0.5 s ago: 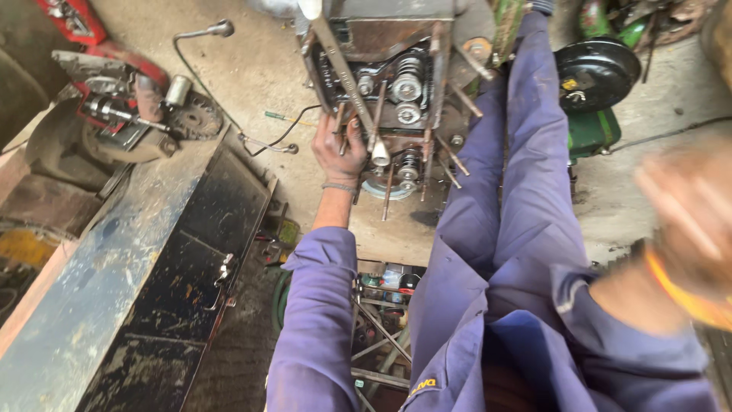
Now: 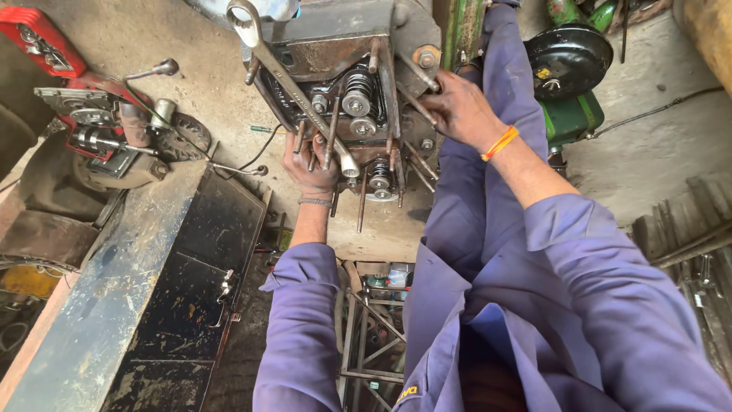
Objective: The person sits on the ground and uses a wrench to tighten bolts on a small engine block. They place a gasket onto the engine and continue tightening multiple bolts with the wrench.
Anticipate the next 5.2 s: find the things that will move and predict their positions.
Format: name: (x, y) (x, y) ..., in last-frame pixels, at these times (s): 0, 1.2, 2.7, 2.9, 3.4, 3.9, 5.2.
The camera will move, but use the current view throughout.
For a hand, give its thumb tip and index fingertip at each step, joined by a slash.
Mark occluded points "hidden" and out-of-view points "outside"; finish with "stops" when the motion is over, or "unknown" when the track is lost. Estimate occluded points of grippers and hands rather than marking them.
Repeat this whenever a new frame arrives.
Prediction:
small engine block with valve springs and studs: (343, 92) (340, 103) (374, 90) (375, 89) (370, 94) (365, 97) (366, 68)
left hand: (317, 132)/(317, 123) (318, 143)/(311, 139) (326, 129)/(325, 119) (327, 131)/(324, 120) (326, 132)/(323, 123) (326, 133)/(321, 123) (329, 112)/(319, 106)
right hand: (438, 117)/(426, 104) (441, 120)/(442, 111) (429, 86)/(427, 84) (436, 89)/(432, 89) (428, 89)/(426, 94) (431, 89)/(427, 95) (438, 64)/(437, 73)

